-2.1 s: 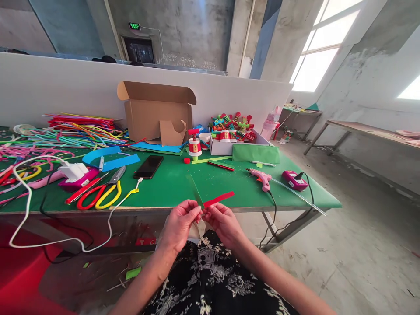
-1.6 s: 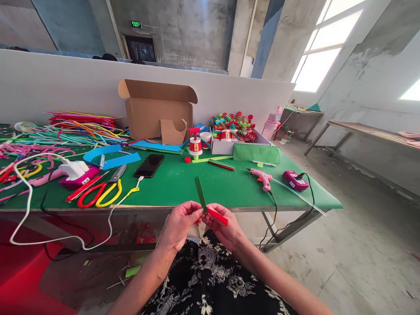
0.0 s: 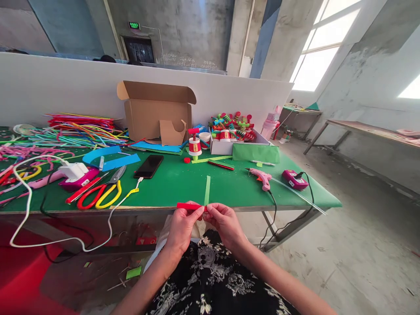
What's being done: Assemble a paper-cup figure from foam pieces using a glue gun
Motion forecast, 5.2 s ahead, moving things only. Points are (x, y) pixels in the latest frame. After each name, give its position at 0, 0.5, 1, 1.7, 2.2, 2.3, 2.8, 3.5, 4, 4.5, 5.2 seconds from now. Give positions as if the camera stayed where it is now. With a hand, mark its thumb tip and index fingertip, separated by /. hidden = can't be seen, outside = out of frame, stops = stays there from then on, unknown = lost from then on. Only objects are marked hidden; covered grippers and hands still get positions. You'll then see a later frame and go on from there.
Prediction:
right hand: (207, 205)/(206, 210) (206, 206)/(208, 207) (206, 208)/(207, 211) (207, 212)/(208, 210) (206, 209)/(207, 211) (205, 209)/(207, 211) (204, 209)/(206, 210) (204, 209)/(204, 211) (205, 208)/(207, 210) (228, 194)/(220, 201) (206, 208)/(208, 212)

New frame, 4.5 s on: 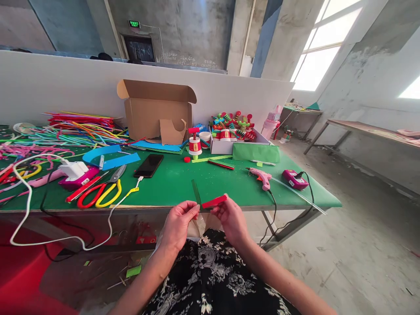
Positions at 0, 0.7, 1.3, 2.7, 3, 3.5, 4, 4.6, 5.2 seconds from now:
left hand: (201, 204)/(198, 208) (209, 207)/(205, 210) (201, 202)/(202, 205) (207, 209)/(202, 212) (206, 209)/(202, 213) (209, 209)/(205, 208) (207, 207)/(204, 209) (206, 206)/(203, 211) (209, 208)/(205, 211)
right hand: (228, 194)/(220, 200) (206, 208)/(208, 212) (202, 211)/(205, 214) (209, 206)/(206, 209) (206, 207)/(205, 210) (206, 207)/(207, 210) (206, 208)/(208, 211) (206, 210)/(208, 210) (206, 207)/(206, 211)

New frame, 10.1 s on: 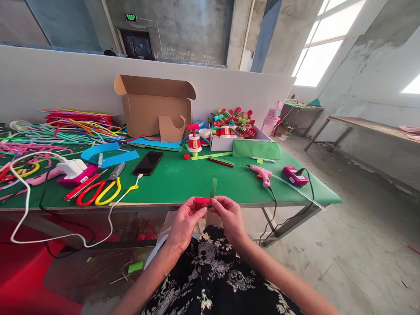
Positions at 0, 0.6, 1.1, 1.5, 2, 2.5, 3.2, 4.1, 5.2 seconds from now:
right hand: (210, 199)/(211, 202) (205, 206)/(207, 209) (207, 203)/(209, 207) (204, 205)/(208, 209) (205, 205)/(209, 211) (206, 204)/(209, 210) (205, 206)/(206, 208) (205, 204)/(208, 210) (212, 200)/(213, 206)

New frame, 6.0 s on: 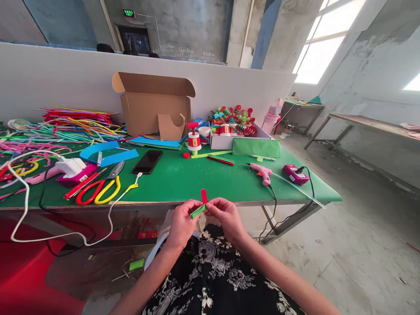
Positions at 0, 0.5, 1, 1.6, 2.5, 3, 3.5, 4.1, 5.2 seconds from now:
left hand: (211, 208)/(208, 209) (209, 204)/(206, 204) (202, 199)/(198, 203) (209, 202)/(205, 204) (209, 205)/(204, 209) (208, 203)/(206, 207) (207, 202)/(202, 203) (198, 196)/(196, 202) (206, 203)/(202, 206)

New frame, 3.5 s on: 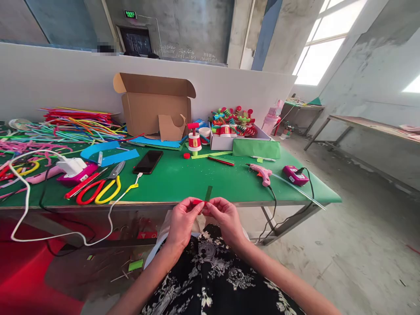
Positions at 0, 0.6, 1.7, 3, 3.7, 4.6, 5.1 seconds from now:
left hand: (207, 202)/(202, 204) (198, 196)/(196, 202) (206, 203)/(202, 207) (211, 205)/(209, 201) (210, 204)/(203, 209) stops

